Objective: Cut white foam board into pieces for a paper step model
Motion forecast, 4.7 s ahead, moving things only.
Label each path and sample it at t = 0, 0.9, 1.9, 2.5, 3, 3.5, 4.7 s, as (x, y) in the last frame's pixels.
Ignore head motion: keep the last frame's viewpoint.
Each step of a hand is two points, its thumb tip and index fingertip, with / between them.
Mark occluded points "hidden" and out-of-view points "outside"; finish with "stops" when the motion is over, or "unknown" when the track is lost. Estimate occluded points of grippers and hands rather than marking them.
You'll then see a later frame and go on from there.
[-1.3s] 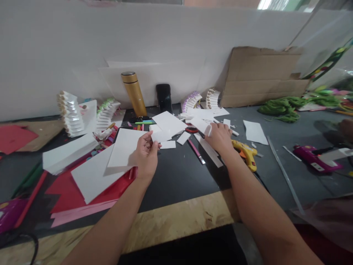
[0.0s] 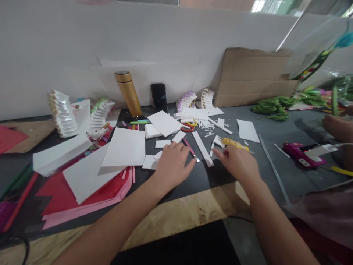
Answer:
metal ruler: (202, 148) (214, 140) (215, 138) (221, 127) stops
long white foam board strip: (156, 163) (167, 164) (167, 164) (167, 164) (167, 164) hidden (162, 142)
small white foam board rectangle: (159, 156) (163, 159) (163, 159) (163, 159) (163, 159) hidden (172, 138)
left hand: (194, 158)/(188, 154) (210, 145)/(211, 140) (217, 148)/(219, 146) (219, 146)/(219, 146) (165, 143)/(169, 141) unknown
right hand: (217, 150)/(226, 157) (238, 155)/(247, 148) (239, 158)/(245, 149) (232, 151)/(238, 147) (190, 181)/(182, 175) unknown

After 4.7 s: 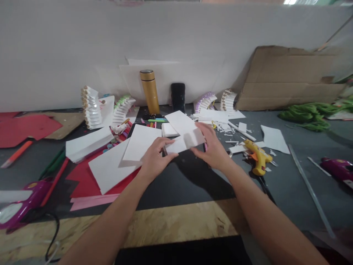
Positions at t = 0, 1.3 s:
long white foam board strip: (184, 142) (196, 138)
left hand: (176, 153)/(175, 142) (163, 155)/(172, 146)
right hand: (194, 148)/(195, 126) (196, 139)/(204, 142)

